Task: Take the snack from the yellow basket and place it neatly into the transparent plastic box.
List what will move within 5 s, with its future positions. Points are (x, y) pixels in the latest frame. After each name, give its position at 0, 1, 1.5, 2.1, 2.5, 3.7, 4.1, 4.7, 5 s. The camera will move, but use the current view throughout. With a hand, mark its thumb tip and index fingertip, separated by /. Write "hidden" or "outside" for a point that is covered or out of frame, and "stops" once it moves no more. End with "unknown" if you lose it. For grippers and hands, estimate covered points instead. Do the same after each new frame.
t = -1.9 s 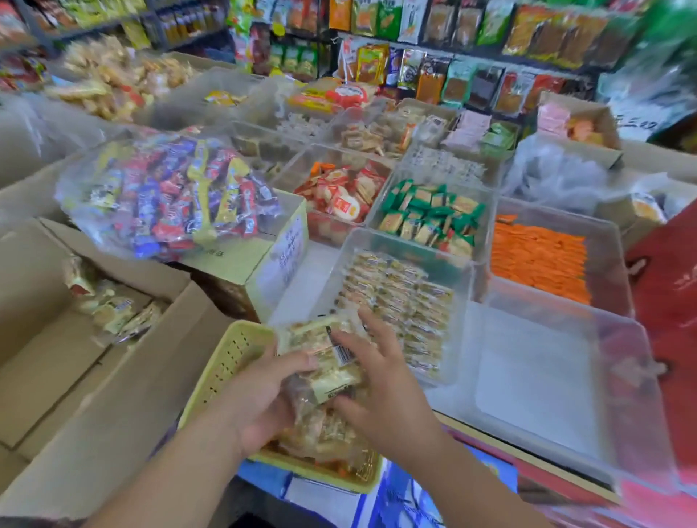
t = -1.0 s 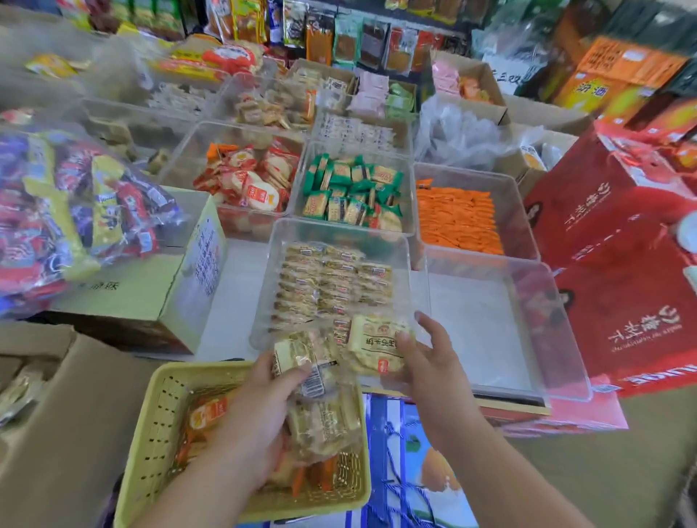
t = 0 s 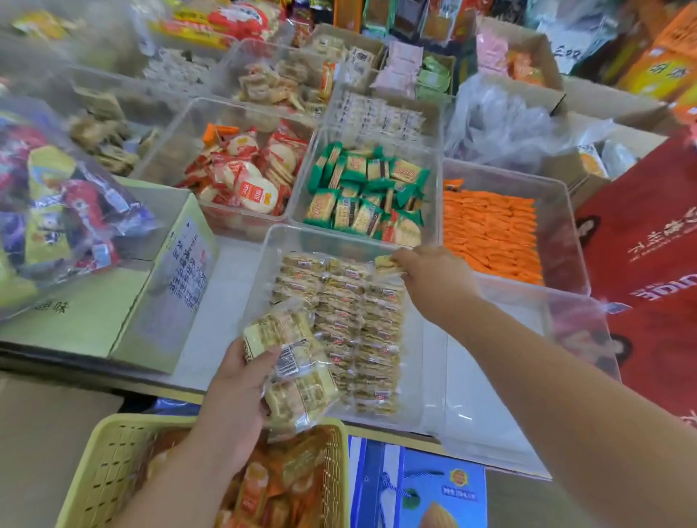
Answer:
beige snack packet: (390, 265) (376, 274) (373, 275) (380, 288) (380, 288) hidden hidden hidden hidden
beige snack packet: (282, 340) (273, 343) (274, 341) (288, 390) (339, 385) (262, 367) (238, 385) hidden hidden
beige snack packet: (300, 394) (294, 390) (297, 387) (285, 482) (260, 519) (178, 501) (159, 495) (220, 458) (287, 421)
left hand: (281, 355)/(278, 334) (268, 351)/(270, 331) (267, 350)/(268, 327) (262, 356)/(286, 348) (267, 428)/(271, 402) (151, 461)/(156, 435) (137, 466)/(124, 430) (200, 404)/(204, 402) (248, 419)/(257, 407)
right hand: (415, 270)/(397, 257) (356, 309)/(386, 269) (345, 301)/(385, 270) (284, 454)/(287, 360) (365, 373)/(357, 373) (278, 365)/(288, 365) (269, 403)/(258, 399) (238, 504)/(228, 431) (328, 413)/(306, 417)

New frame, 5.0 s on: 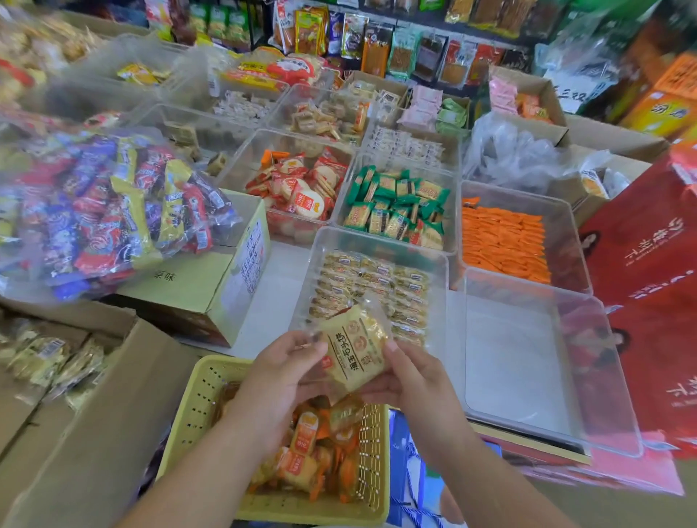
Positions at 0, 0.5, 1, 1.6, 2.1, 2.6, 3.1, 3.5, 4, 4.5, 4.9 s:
beige snack packet: (352, 349) (341, 355) (326, 330) (309, 340) hidden hidden hidden hidden hidden hidden hidden
beige snack packet: hidden hidden hidden hidden hidden (73, 366) (64, 366) (67, 356) outside outside (316, 383)
beige snack packet: hidden hidden hidden hidden hidden (85, 359) (91, 357) (93, 347) (15, 338) (136, 293) (315, 379)
beige snack packet: hidden hidden hidden hidden hidden hidden hidden hidden (42, 344) (164, 304) (327, 400)
left hand: (326, 344)/(326, 344) (323, 347)/(312, 326) (310, 334)/(290, 309) (306, 346)/(285, 336) (197, 347)/(186, 330) (59, 350)/(60, 372) (98, 351)/(94, 377) (128, 339)/(125, 359) (47, 333)/outside (165, 307)/(111, 282) (347, 393)/(322, 352)
right hand: (383, 341)/(365, 348) (375, 356)/(387, 327) (348, 325)/(339, 305) (318, 342)/(313, 321) (247, 342)/(248, 310) (146, 377)/(117, 345) (120, 370)/(93, 359) (125, 373)/(94, 361) (144, 357)/(132, 314) (277, 339)/(273, 300) (355, 374)/(345, 328)

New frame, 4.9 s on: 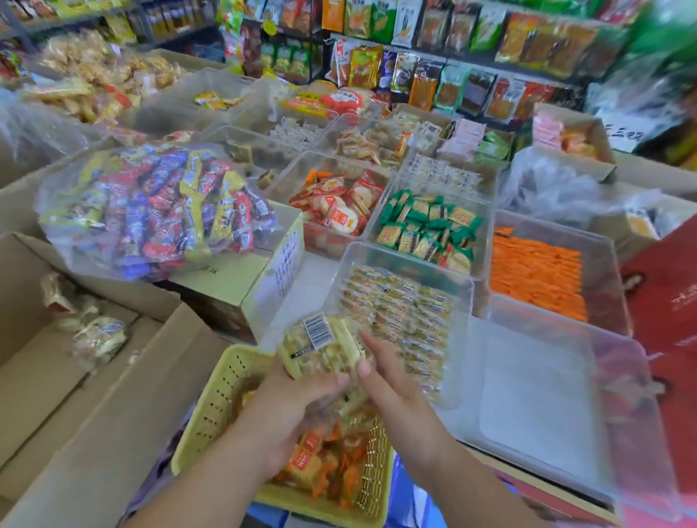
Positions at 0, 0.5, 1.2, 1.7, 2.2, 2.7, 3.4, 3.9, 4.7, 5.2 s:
beige snack packet: (322, 348) (391, 380) (418, 376) (397, 359) (331, 333) hidden hidden hidden hidden hidden
beige snack packet: (327, 368) (345, 381) (341, 356) (291, 356) (261, 344) (334, 354) (424, 380) (380, 354) (330, 311) hidden
beige snack packet: (335, 390) (359, 408) (349, 386) (311, 376) (279, 363) (338, 384) (362, 371) (334, 357) (291, 343) (371, 347)
left hand: (354, 386)/(338, 350) (377, 416)/(356, 354) (353, 375)/(333, 336) (306, 367)/(282, 336) (270, 361)/(247, 334) (352, 392)/(318, 334) (394, 373)/(373, 348) (347, 354)/(326, 332) (292, 367)/(292, 326) (367, 375)/(356, 301)
right hand: (362, 364)/(359, 326) (396, 366)/(393, 360) (426, 389)/(424, 396) (413, 378)/(409, 358) (348, 334)/(349, 326) (368, 368)/(366, 344) (429, 415)/(433, 381) (394, 351)/(385, 358) (340, 304)/(338, 292) (401, 361)/(394, 340)

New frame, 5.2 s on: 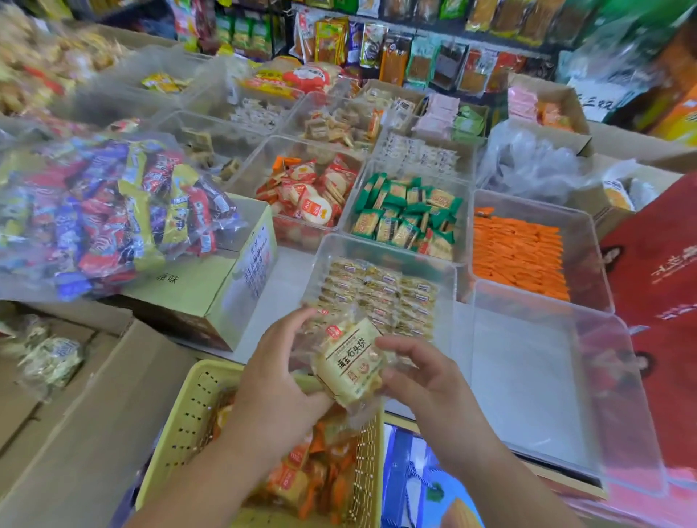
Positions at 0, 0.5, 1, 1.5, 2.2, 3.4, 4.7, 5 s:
beige snack packet: (351, 359) (379, 375) (351, 334) (366, 303) (402, 321) (330, 317) hidden hidden
beige snack packet: (89, 384) (89, 384) (89, 384) (89, 384) hidden hidden (104, 406) (130, 403)
open brown cardboard box: (65, 403) (65, 403) (65, 403) (65, 403) (65, 403) (65, 403) outside outside
left hand: (348, 389)/(330, 312) (381, 383)/(372, 373) (358, 346)/(335, 305) (323, 344)/(285, 291) (364, 292)/(368, 259) (332, 358)/(311, 298) (78, 392)/(88, 400) (129, 403)/(95, 403)
right hand: (384, 370)/(375, 347) (389, 346)/(369, 366) (367, 335)/(372, 330) (365, 291)/(366, 282) (409, 316)/(412, 310) (332, 314)/(335, 289) (104, 396)/(85, 370) (115, 399)/(102, 384)

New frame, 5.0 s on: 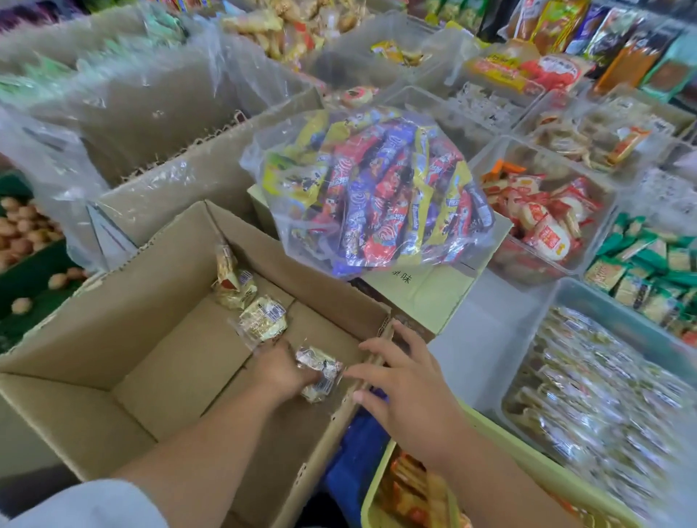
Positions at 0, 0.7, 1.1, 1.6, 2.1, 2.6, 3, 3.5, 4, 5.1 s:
beige snack packet: (317, 372) (276, 325) (259, 311) (251, 297) (257, 296) (274, 307) outside outside outside (571, 370)
beige snack packet: (227, 268) (227, 268) (228, 275) (229, 273) (230, 274) (239, 262) outside outside outside (586, 402)
beige snack packet: (261, 320) (264, 313) (250, 313) (245, 301) (250, 299) (267, 318) outside outside outside (592, 483)
beige snack packet: (240, 292) (240, 292) (245, 316) (245, 310) (253, 308) (269, 324) outside outside outside (570, 489)
open brown cardboard box: (202, 365) (210, 370) (200, 371) (202, 364) (205, 359) (207, 389) (253, 359) stops
left hand: (323, 377)/(291, 359) (282, 329)/(261, 322) (259, 313)/(225, 293) (257, 293)/(242, 285) (261, 290)/(251, 282) (279, 311)/(256, 273) outside/(625, 503) outside outside (577, 432)/(535, 424)
right hand: (354, 394)/(344, 371) (351, 390)/(345, 371) (327, 362)/(334, 353) (329, 362)/(337, 364) (325, 361)/(328, 351) (416, 393)/(411, 352) outside outside outside (580, 360)/(572, 341)

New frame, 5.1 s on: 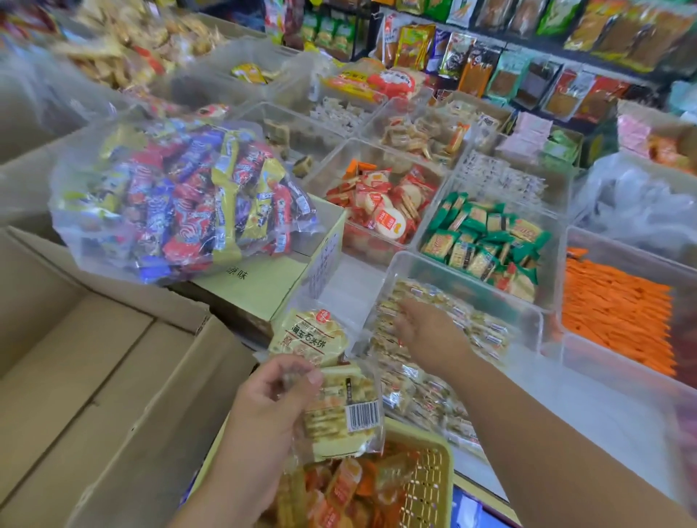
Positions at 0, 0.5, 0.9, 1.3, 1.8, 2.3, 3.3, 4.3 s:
beige snack packet: (309, 337) (421, 396) (486, 314) (401, 297) hidden hidden hidden hidden
beige snack packet: (341, 410) (412, 499) (364, 405) (321, 374) (344, 383) (470, 428) (447, 273) (431, 295)
beige snack packet: (342, 425) (394, 511) (366, 426) (336, 400) (337, 440) (407, 524) (349, 357) (389, 378)
left hand: (326, 369)/(315, 375) (406, 427)/(401, 418) (341, 387)/(349, 375) (297, 372)/(300, 352) (329, 371)/(325, 362) (431, 407)/(418, 404) (331, 354)/(323, 327) (380, 392)/(403, 351)
right hand: (399, 316)/(398, 303) (455, 421)/(436, 389) (490, 327)/(494, 310) (411, 304)/(405, 297) (388, 371)/(375, 317) (493, 437)/(463, 429) (448, 279)/(453, 284) (415, 394)/(404, 357)

